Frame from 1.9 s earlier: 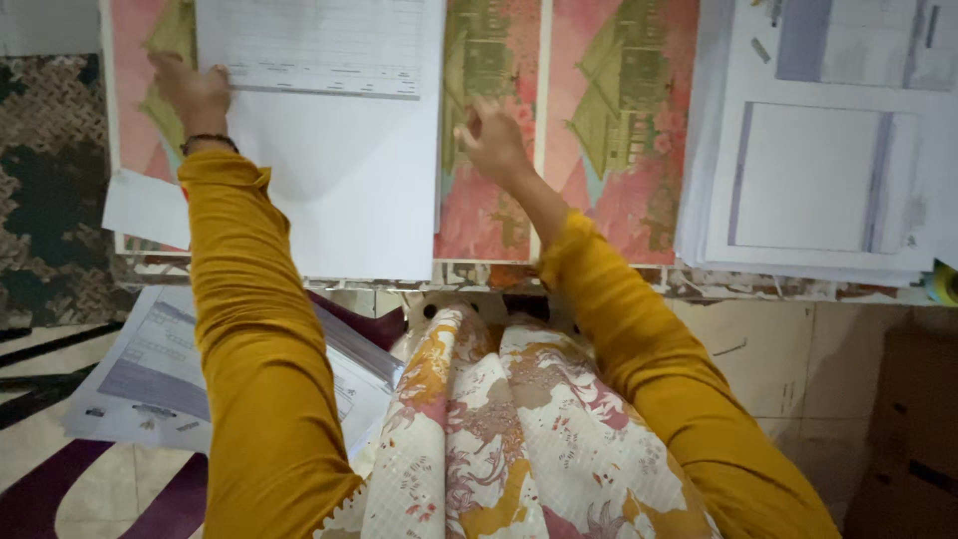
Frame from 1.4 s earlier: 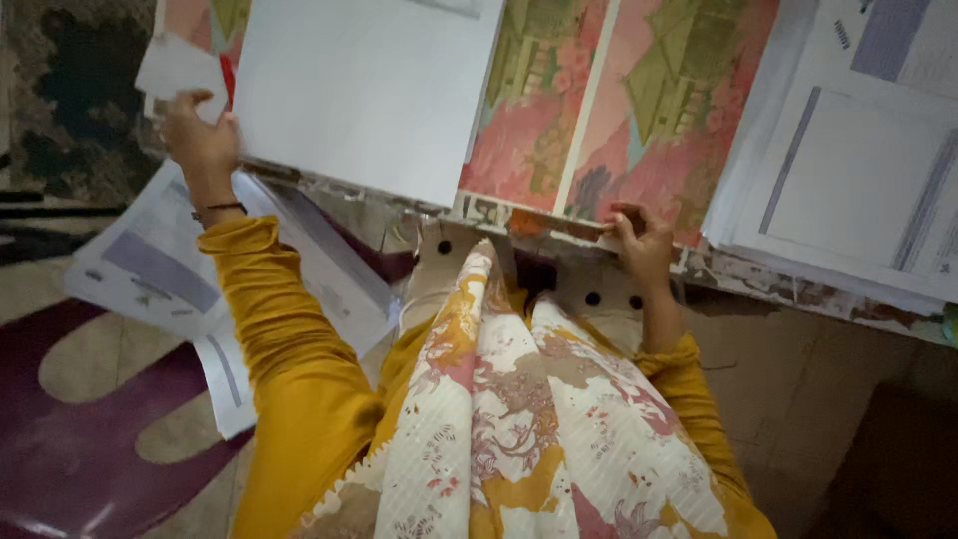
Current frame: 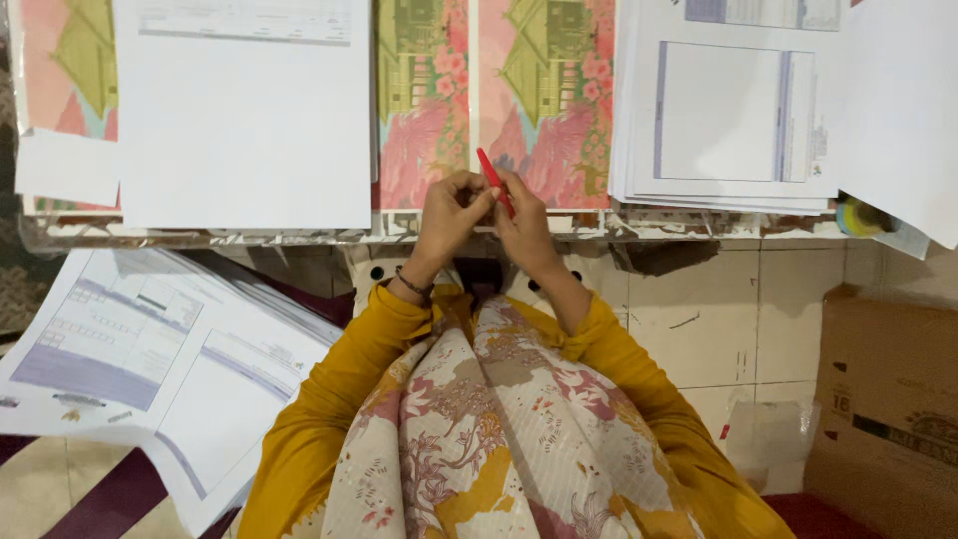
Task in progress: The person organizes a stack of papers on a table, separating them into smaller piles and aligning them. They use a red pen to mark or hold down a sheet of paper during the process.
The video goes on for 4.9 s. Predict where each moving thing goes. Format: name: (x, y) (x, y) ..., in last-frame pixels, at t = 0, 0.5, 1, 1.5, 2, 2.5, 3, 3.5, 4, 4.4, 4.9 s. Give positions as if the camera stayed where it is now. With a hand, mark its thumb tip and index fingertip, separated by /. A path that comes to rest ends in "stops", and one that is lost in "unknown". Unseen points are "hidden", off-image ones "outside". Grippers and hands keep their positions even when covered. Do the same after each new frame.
red pen: (495, 181) outside outside outside (499, 91) (205, 111) (256, 240) (56, 177) (113, 235) stops
white sheet with printed table: (245, 75) (245, 75) (245, 75) (245, 75) (245, 75) (245, 75) (245, 75) (245, 75) (245, 75) (240, 111) (237, 110)
form sheet with purple boxes: (737, 52) (737, 52) (737, 52) (737, 52) (737, 52) (737, 52) (737, 52) (737, 52) (737, 52) (736, 94) (738, 101)
left hand: (504, 196)/(500, 192) (497, 176)/(486, 134) (493, 173)/(486, 133) (495, 174)/(489, 133) (493, 209)/(493, 165) (428, 257)/(437, 247) (322, 208)/(326, 206) (78, 174)/(56, 157) (304, 275)/(278, 217) (298, 264)/(272, 222) (274, 228)/(271, 220)
right hand: (493, 203)/(483, 171) (727, 18)/outside outside outside (536, 111)/(518, 94) (292, 130)/(252, 97) (362, 249)/(352, 226) (659, 197)/(684, 164) (685, 226)/(692, 188) (694, 203)/(693, 201) (687, 208)/(694, 204)

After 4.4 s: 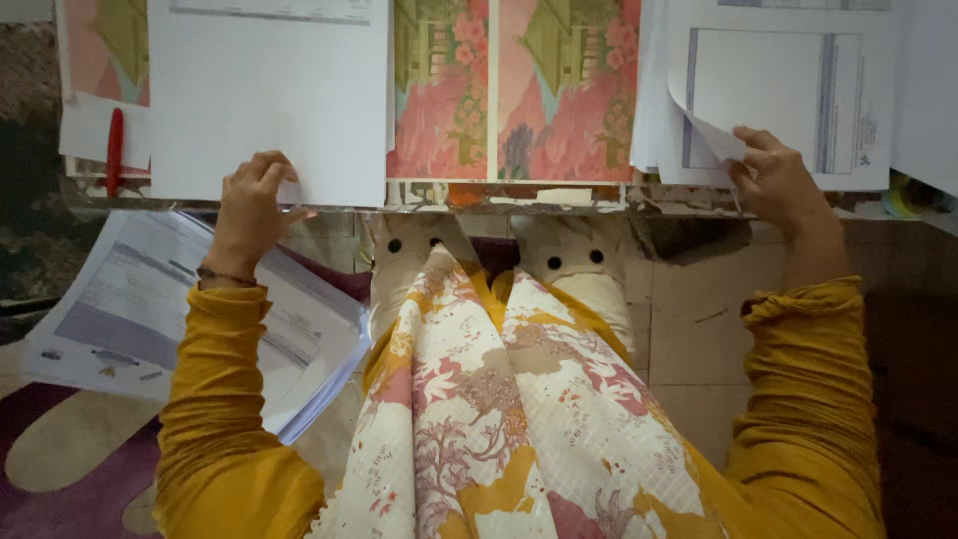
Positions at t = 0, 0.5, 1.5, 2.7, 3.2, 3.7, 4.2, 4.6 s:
white sheet with printed table: (269, 75) (266, 74) (470, 61) hidden hidden hidden hidden hidden
white sheet with printed table: hidden hidden (285, 65) (285, 65) (285, 87) (300, 76) (415, 63) (532, 68)
form sheet with purple boxes: (778, 57) (780, 62) (614, 32) (527, 45) (536, 66) (536, 66) (536, 66) hidden
left hand: (321, 226)/(297, 181) (298, 187)/(296, 179) (542, 158)/(571, 111) (342, 196)/(329, 168) (340, 189)/(327, 173) (327, 183)/(330, 154) (423, 136)/(459, 93) (556, 164)/(586, 126)
right hand: (727, 171)/(727, 169) (720, 175)/(727, 172) (563, 93)/(533, 62) (472, 150)/(458, 117) (457, 202)/(455, 138) (457, 203)/(464, 150) (637, 149)/(676, 88) (726, 179)/(733, 140)

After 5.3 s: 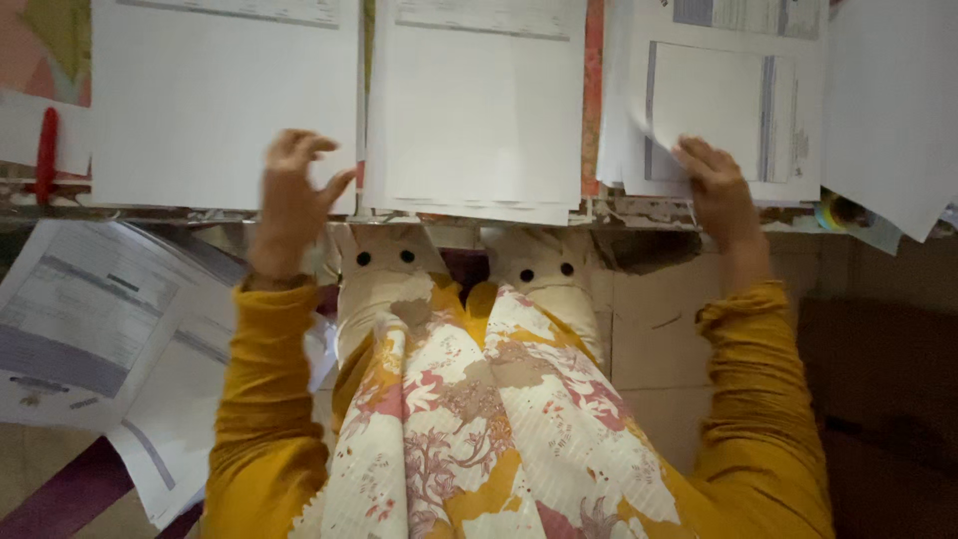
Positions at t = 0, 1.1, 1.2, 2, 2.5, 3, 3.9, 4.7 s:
white sheet with printed table: (226, 78) (358, 75) (415, 71) (463, 103) hidden hidden hidden hidden
white sheet with printed table: hidden (205, 98) (205, 98) (205, 98) (205, 98) (256, 115) (289, 111) (472, 89)
form sheet with purple boxes: (724, 57) (562, 88) (562, 88) hidden hidden hidden hidden hidden
form sheet with purple boxes: hidden (745, 73) (745, 73) (643, 79) (480, 77) (487, 101) (487, 101) hidden
form sheet with purple boxes: hidden hidden hidden (687, 105) (687, 105) (687, 105) (762, 132) (696, 103)
left hand: (361, 185)/(342, 159) (383, 152)/(419, 103) (432, 153)/(476, 107) (454, 189)/(436, 147) (292, 228)/(275, 192) (286, 228)/(276, 185) (282, 174)/(305, 140) (523, 194)/(506, 152)
right hand: (681, 175)/(666, 153) (575, 183)/(597, 128) (630, 196)/(660, 139) (571, 150)/(545, 139) (415, 228)/(382, 163) (620, 199)/(645, 159) (661, 209)/(663, 174) (640, 160)/(612, 143)

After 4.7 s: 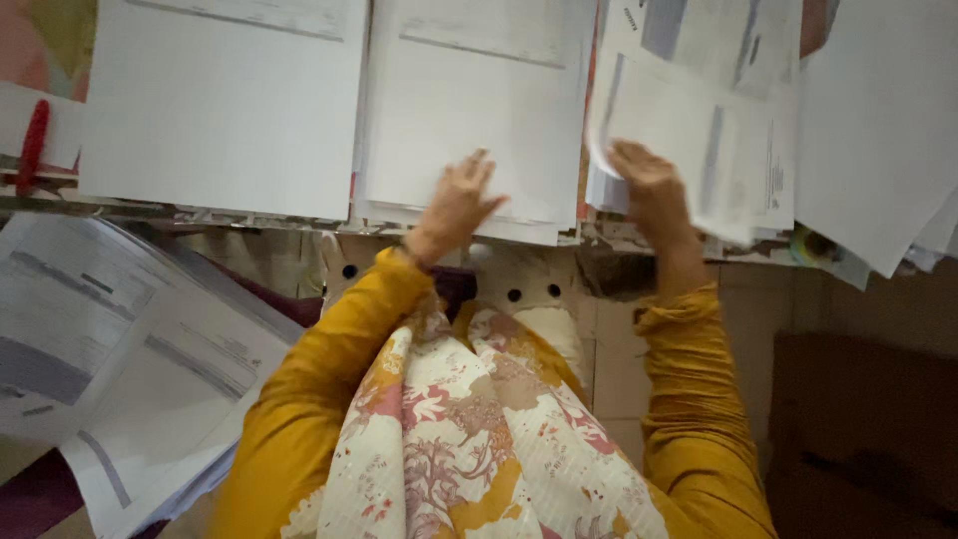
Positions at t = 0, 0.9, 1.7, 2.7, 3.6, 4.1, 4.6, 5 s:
white sheet with printed table: (225, 82) (232, 59) (484, 94) hidden hidden hidden hidden hidden
white sheet with printed table: hidden hidden (227, 78) (227, 78) (450, 93) (485, 92) hidden hidden
white sheet with printed table: hidden hidden hidden hidden (237, 73) (237, 73) (237, 73) (236, 52)
form sheet with purple boxes: (686, 82) (473, 74) hidden hidden hidden hidden hidden hidden
form sheet with purple boxes: hidden (709, 77) (710, 95) (479, 69) (570, 138) hidden hidden hidden
form sheet with purple boxes: hidden hidden hidden (702, 78) (720, 106) (697, 87) (499, 66) (487, 77)
left hand: (516, 205)/(501, 164) (285, 205)/(280, 178) (501, 205)/(531, 168) (294, 224)/(278, 199) (462, 184)/(496, 153) (523, 231)/(524, 186) (309, 237)/(293, 194) (283, 202)/(283, 178)
right hand: (627, 178)/(602, 160) (411, 202)/(405, 165) (638, 222)/(644, 191) (411, 177)/(390, 152) (640, 220)/(651, 185) (636, 181)/(618, 158) (432, 182)/(415, 160) (430, 212)/(430, 178)

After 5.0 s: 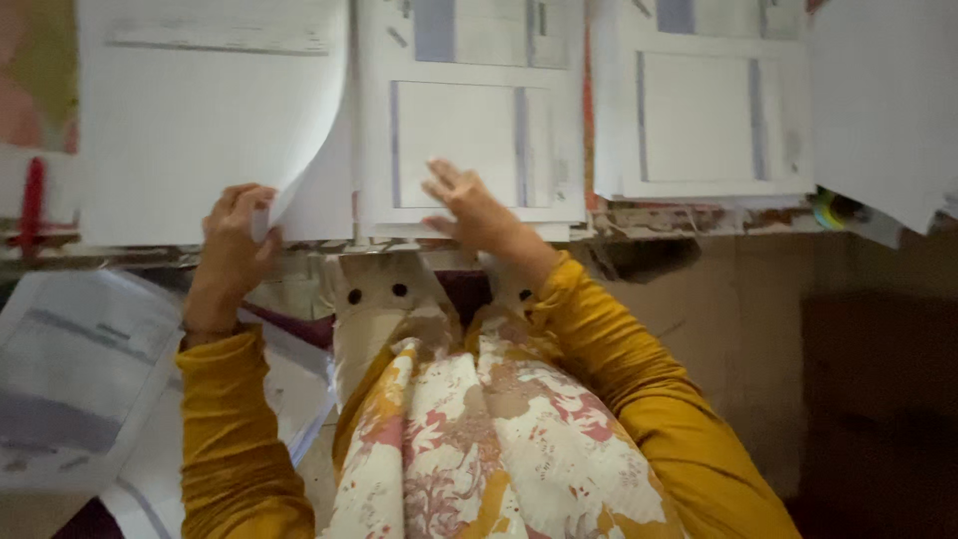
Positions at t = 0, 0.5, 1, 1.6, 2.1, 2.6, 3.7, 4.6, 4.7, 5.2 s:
white sheet with printed table: (214, 87) (384, 80) (469, 91) (389, 82) hidden hidden hidden hidden hidden hidden
white sheet with printed table: hidden (230, 86) (230, 86) (230, 86) (236, 81) (466, 89) hidden hidden hidden hidden
white sheet with printed table: hidden hidden hidden hidden hidden (226, 91) (226, 91) (448, 102) (470, 101) (468, 106)
form sheet with purple boxes: (716, 57) (716, 57) (727, 75) (514, 54) (479, 74) (479, 74) hidden hidden hidden hidden
form sheet with purple boxes: hidden hidden hidden (736, 65) (736, 65) (736, 65) (483, 71) (567, 92) hidden hidden
form sheet with purple boxes: hidden hidden hidden hidden hidden hidden (722, 60) (722, 86) (723, 85) (654, 83)
left hand: (280, 232)/(277, 208) (420, 180)/(453, 145) (522, 218)/(539, 179) (324, 260)/(292, 207) (279, 228)/(280, 192) (469, 195)/(499, 155) (314, 253)/(287, 223) (497, 196)/(526, 167) (508, 207)/(536, 178) (524, 232)/(538, 186)
right hand: (429, 223)/(426, 188) (646, 209)/(656, 167) (669, 174)/(650, 152) (448, 176)/(426, 164) (420, 221)/(424, 176) (642, 210)/(655, 163) (417, 194)/(397, 175) (654, 205)/(653, 168) (659, 201)/(653, 170) (583, 169)/(559, 154)

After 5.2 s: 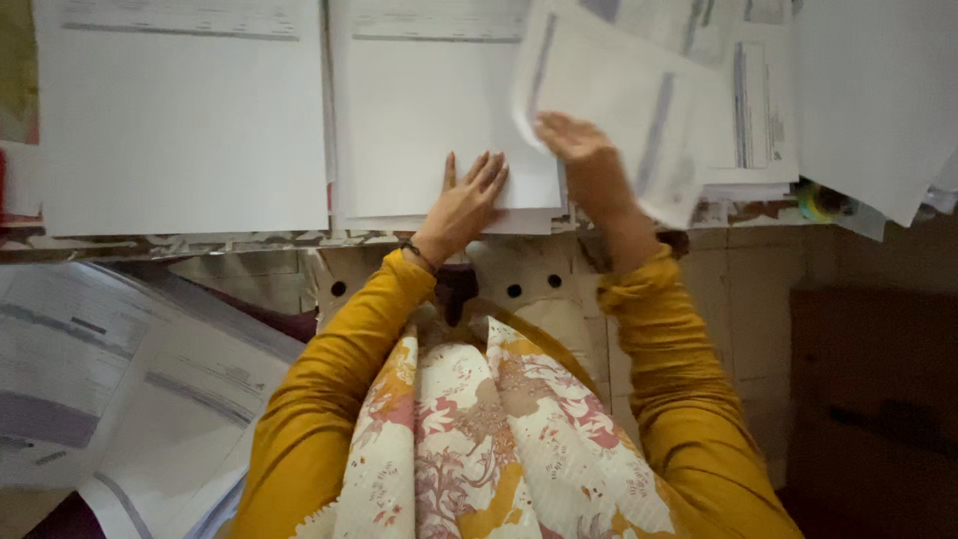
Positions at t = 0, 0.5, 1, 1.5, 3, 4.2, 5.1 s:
white sheet with printed table: (183, 90) (183, 90) (185, 88) (181, 73) (362, 89) hidden hidden
white sheet with printed table: hidden hidden hidden hidden (179, 51) (318, 71) (368, 99)
form sheet with purple boxes: (629, 63) (444, 56) (448, 71) (448, 71) hidden hidden hidden
form sheet with purple boxes: (756, 67) (756, 67) (756, 67) (696, 79) (489, 29) (502, 78) hidden
form sheet with purple boxes: hidden hidden hidden hidden (703, 21) (707, 72) (498, 29)
left hand: (499, 219)/(513, 171) (285, 252)/(252, 209) (256, 227)/(240, 208) (234, 210)/(226, 199) (360, 188)/(368, 180) (363, 184)/(386, 136) (324, 228)/(288, 179)
right hand: (557, 153)/(533, 138) (385, 187)/(366, 165) (590, 179)/(604, 148) (627, 196)/(629, 155) (427, 165)/(405, 152) (631, 194)/(636, 161) (432, 169)/(409, 154)

